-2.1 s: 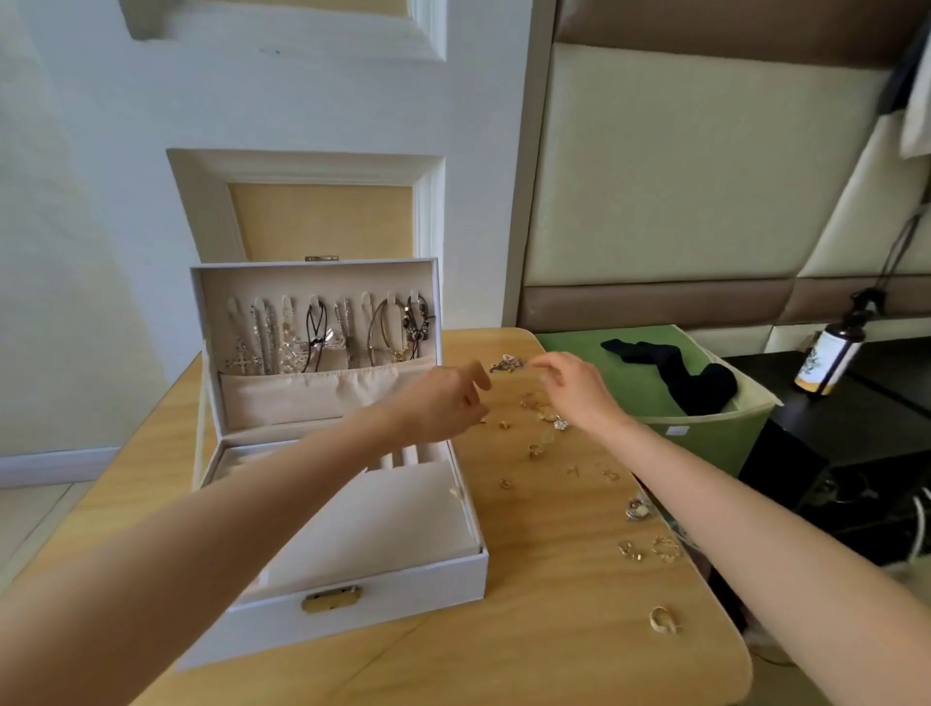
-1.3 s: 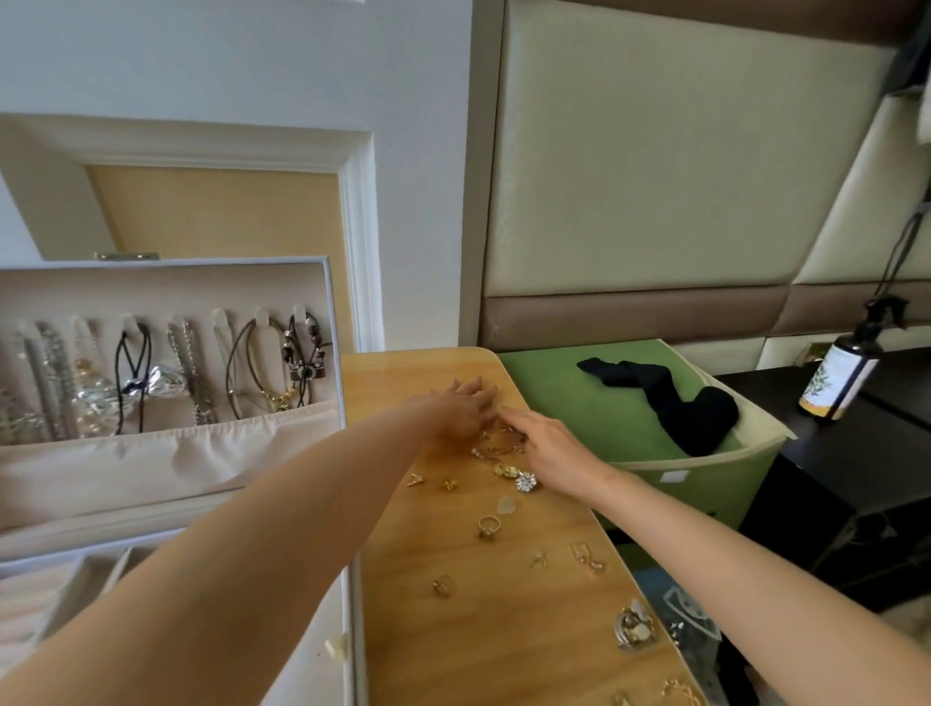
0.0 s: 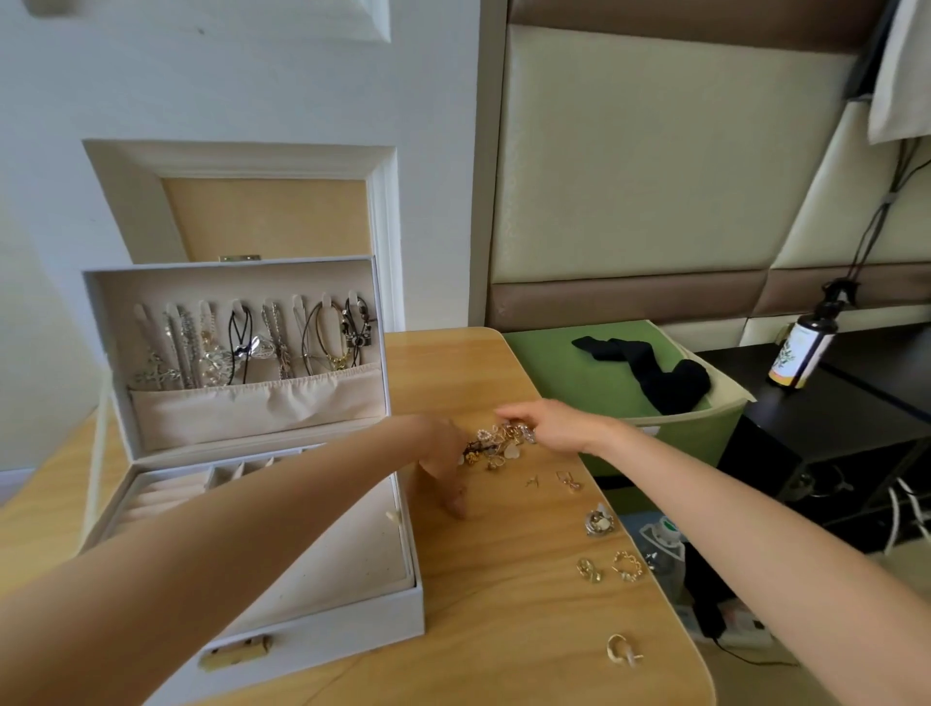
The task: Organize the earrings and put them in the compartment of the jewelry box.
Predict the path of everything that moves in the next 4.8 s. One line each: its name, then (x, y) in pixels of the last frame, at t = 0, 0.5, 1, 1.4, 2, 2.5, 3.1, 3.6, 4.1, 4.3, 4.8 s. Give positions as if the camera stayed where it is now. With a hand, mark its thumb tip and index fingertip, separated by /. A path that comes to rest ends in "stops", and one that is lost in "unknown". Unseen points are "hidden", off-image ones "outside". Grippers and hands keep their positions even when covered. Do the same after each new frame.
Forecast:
white jewelry box: (255, 473) (255, 473) (255, 473) (255, 473) (255, 473) (255, 473) (258, 473) (255, 468) (262, 439) (261, 429) (261, 429)
pile of assorted earrings: (496, 443) (501, 502) (497, 536) (503, 543) (502, 569) (507, 571) (505, 627) (505, 627) (505, 627) (505, 627) (453, 645)
left hand: (469, 509)/(468, 433) (473, 542)/(466, 497) (445, 552)/(476, 471) (457, 584)/(504, 505) (459, 525)/(505, 516) (464, 516)/(517, 528) (426, 625)/(479, 482) (352, 631)/(430, 474) (361, 584)/(426, 443) (447, 686)/(472, 551) outside/(449, 556)
right hand: (548, 435)/(495, 411) (554, 494)/(472, 472) (634, 490)/(567, 459) (605, 537)/(570, 469) (607, 532)/(551, 481) (601, 650)/(565, 538) (579, 525)/(514, 499) (508, 536)/(453, 530) (548, 589)/(479, 530) (594, 689)/(523, 550) (487, 693)/(454, 575)

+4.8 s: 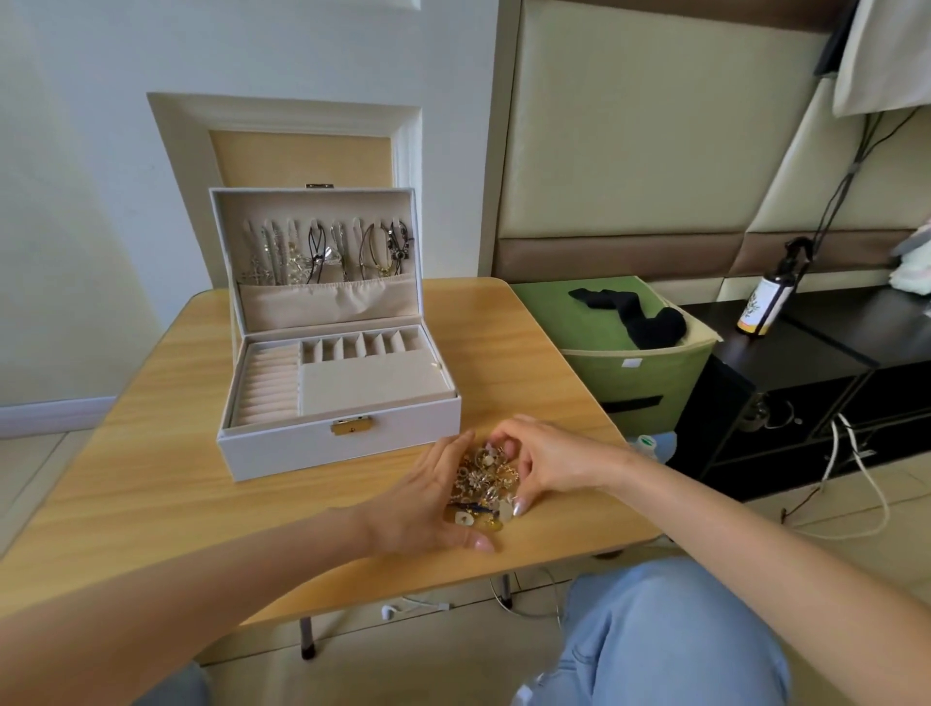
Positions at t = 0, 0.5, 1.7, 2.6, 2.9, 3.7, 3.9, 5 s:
pile of assorted earrings: (484, 485) (386, 489) (368, 492) (332, 476) stops
silver ring: hidden hidden hidden (330, 440) (327, 414) (271, 359) (239, 355) (252, 361)
small gold ring: hidden hidden hidden (347, 505) (345, 485) (292, 319) (275, 325) hidden
left hand: (499, 547)/(480, 426) (379, 518)/(374, 453) (338, 495)/(348, 481) (328, 446)/(328, 446) (321, 428)/(330, 427) (270, 372)/(267, 372) (241, 367)/(242, 363) (255, 368)/(253, 363)
right hand: (509, 513)/(482, 444) (414, 516)/(397, 456) (389, 478)/(399, 473) (342, 539)/(342, 514) (351, 491)/(343, 487) (295, 336)/(290, 326) (281, 336)/(273, 331) (259, 375)/(258, 362)

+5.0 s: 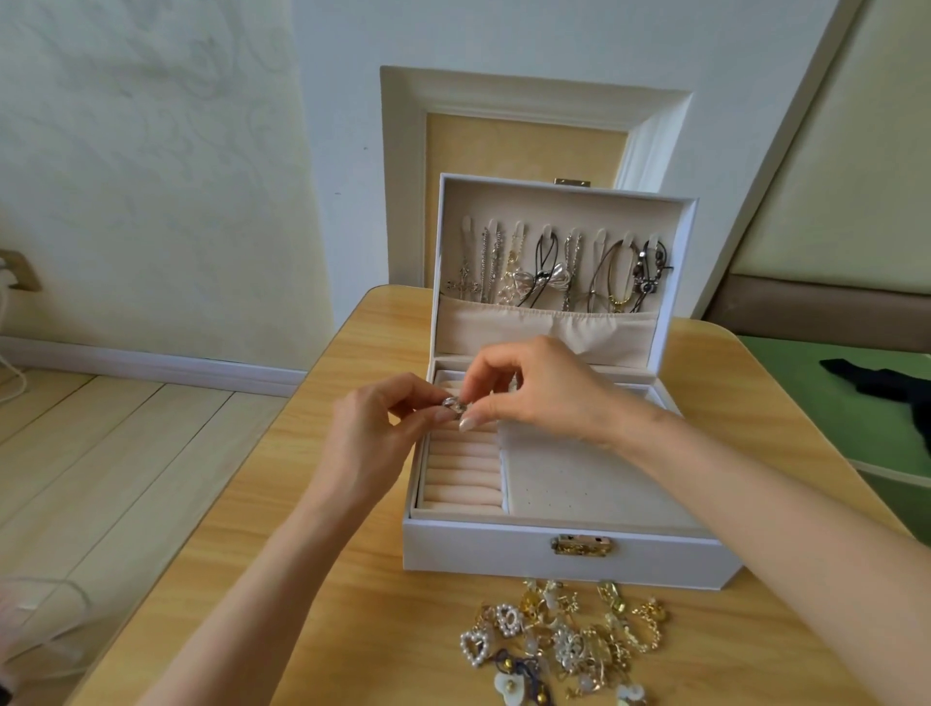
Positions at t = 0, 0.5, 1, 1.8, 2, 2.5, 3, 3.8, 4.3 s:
silver ring: (454, 405) (457, 386) (459, 391) stops
blue flower ring: (569, 646) (569, 646) (569, 646) (569, 646) (569, 646) (567, 593) (550, 498) (474, 397) (482, 407)
left hand: (451, 411)/(451, 406) (418, 379)/(425, 373) (430, 410)/(449, 374) (451, 416)/(455, 388) (520, 491)/(516, 485) (564, 549)/(576, 515) (574, 521)/(575, 476) (417, 404)/(444, 383) (426, 413)/(447, 376)
right hand: (459, 427)/(461, 407) (458, 386)/(464, 384) (467, 393)/(465, 390) (546, 452)/(522, 440) (578, 564)/(557, 547) (581, 601)/(584, 597) (567, 509)/(570, 476) (469, 408)/(468, 387) (482, 412)/(483, 391)

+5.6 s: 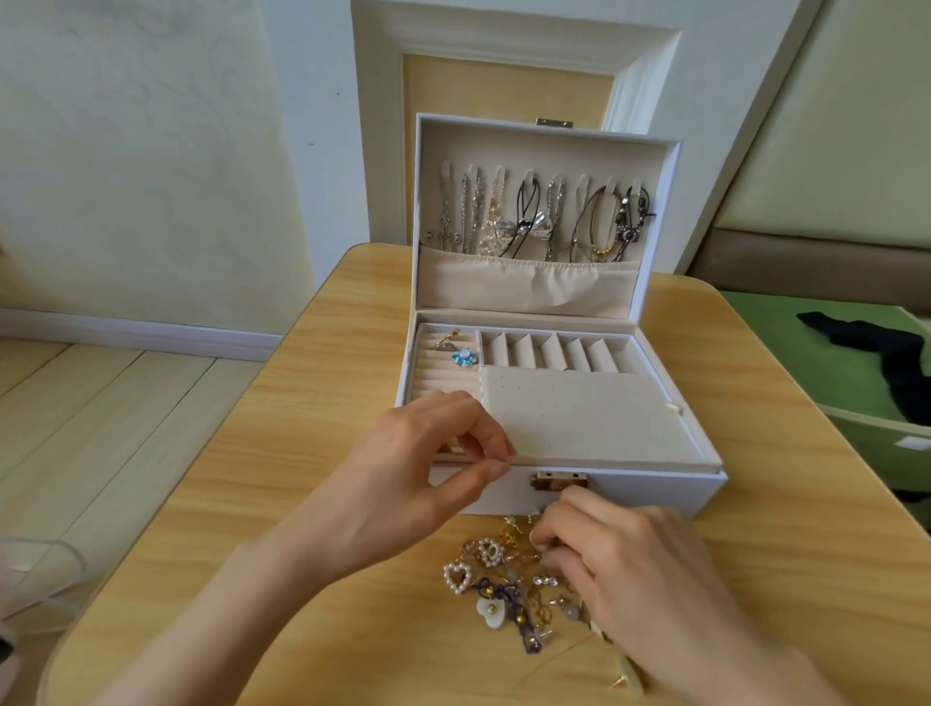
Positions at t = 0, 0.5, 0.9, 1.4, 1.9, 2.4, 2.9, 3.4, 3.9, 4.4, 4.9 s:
white and gold earring: (541, 542) (555, 493) (565, 464) (534, 323) (514, 305) (510, 329) (505, 337) (512, 331) (510, 347) (508, 344) (514, 350)
left hand: (511, 463)/(510, 464) (539, 480)/(547, 462) (572, 477)/(567, 453) (535, 336)/(529, 323) (516, 316)/(512, 297) (492, 330)/(510, 324) (491, 321)/(513, 325) (492, 322)/(510, 323) (487, 338)/(502, 339) (494, 320)/(498, 324) (508, 400)/(519, 396)
right hand: (541, 582)/(543, 569) (555, 549)/(573, 535) (590, 483)/(567, 455) (533, 333)/(540, 325) (529, 308)/(515, 304) (514, 338)/(514, 319) (520, 346)/(512, 328) (514, 340)/(508, 327) (511, 347)/(516, 346) (518, 339)/(504, 338) (544, 412)/(538, 409)

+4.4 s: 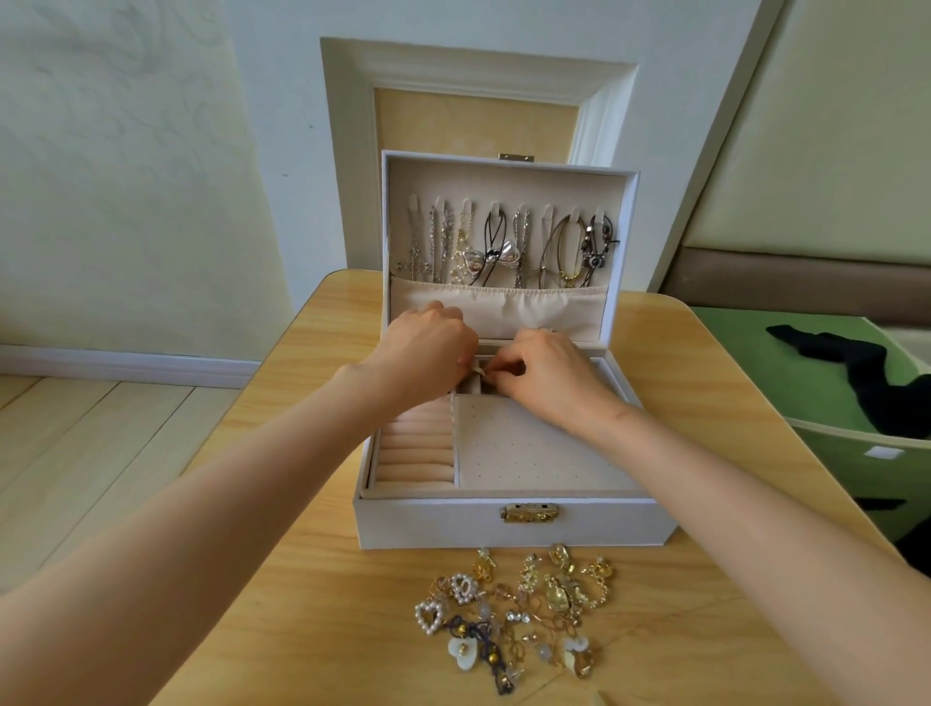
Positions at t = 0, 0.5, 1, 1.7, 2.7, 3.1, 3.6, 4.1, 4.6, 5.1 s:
pearl heart earring: (463, 587) (463, 587) (463, 587) (469, 601) (522, 517) (521, 505) (553, 372) (494, 361) (502, 366) (506, 362)
pearl heart earring: (428, 616) (428, 616) (428, 616) (432, 614) (455, 503) (476, 519) (468, 396) (453, 394) (452, 391) (475, 388)
left hand: (467, 348)/(471, 351) (477, 433)/(487, 429) (457, 667)/(447, 608) (434, 667)/(419, 613) (485, 530)/(475, 499) (503, 527)/(519, 519) (475, 402)/(482, 402) (465, 393)/(472, 395) (462, 391)/(472, 388) (497, 381)/(497, 382)
right hand: (491, 366)/(478, 365) (509, 446)/(504, 443) (474, 598)/(466, 569) (446, 604)/(464, 570) (525, 543)/(500, 492) (529, 522)/(526, 511) (536, 389)/(540, 374) (491, 360)/(501, 351) (502, 367)/(503, 356) (503, 362)/(505, 359)

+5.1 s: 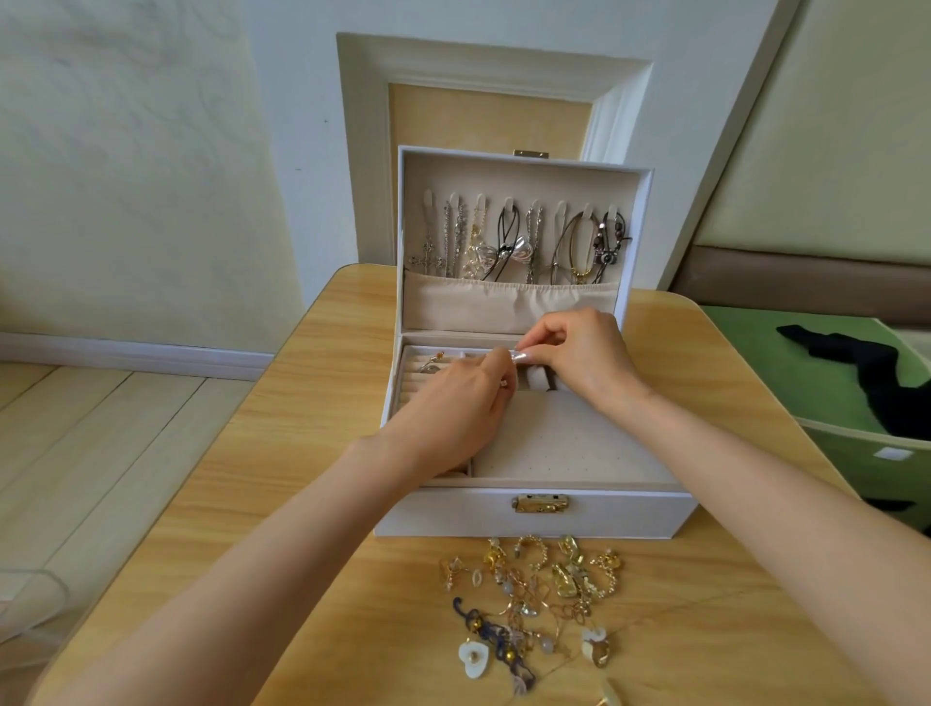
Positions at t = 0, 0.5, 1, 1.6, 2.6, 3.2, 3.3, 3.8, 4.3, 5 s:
pearl heart earring: (516, 357) (531, 358) (539, 364) (531, 369) hidden hidden hidden hidden hidden hidden
pearl heart earring: (486, 381) (508, 378) (525, 376) (533, 327) (544, 365) (542, 371) (544, 373) (541, 379) (543, 379) (514, 383)
left hand: (508, 374)/(507, 376) (514, 376)/(520, 371) (531, 370)/(525, 362) (545, 338)/(539, 323) (539, 366)/(538, 360) (545, 369)/(537, 367) (542, 365)/(541, 370) (527, 368)/(547, 374) (523, 374)/(552, 375) (513, 368)/(513, 350)
right hand: (513, 357)/(516, 353) (537, 346)/(534, 340) (546, 366)/(541, 362) (544, 350)/(549, 331) (565, 375)/(560, 369) (553, 379)/(548, 374) (551, 378)/(546, 369) (570, 383)/(547, 365) (551, 377)/(550, 372) (518, 374)/(518, 385)

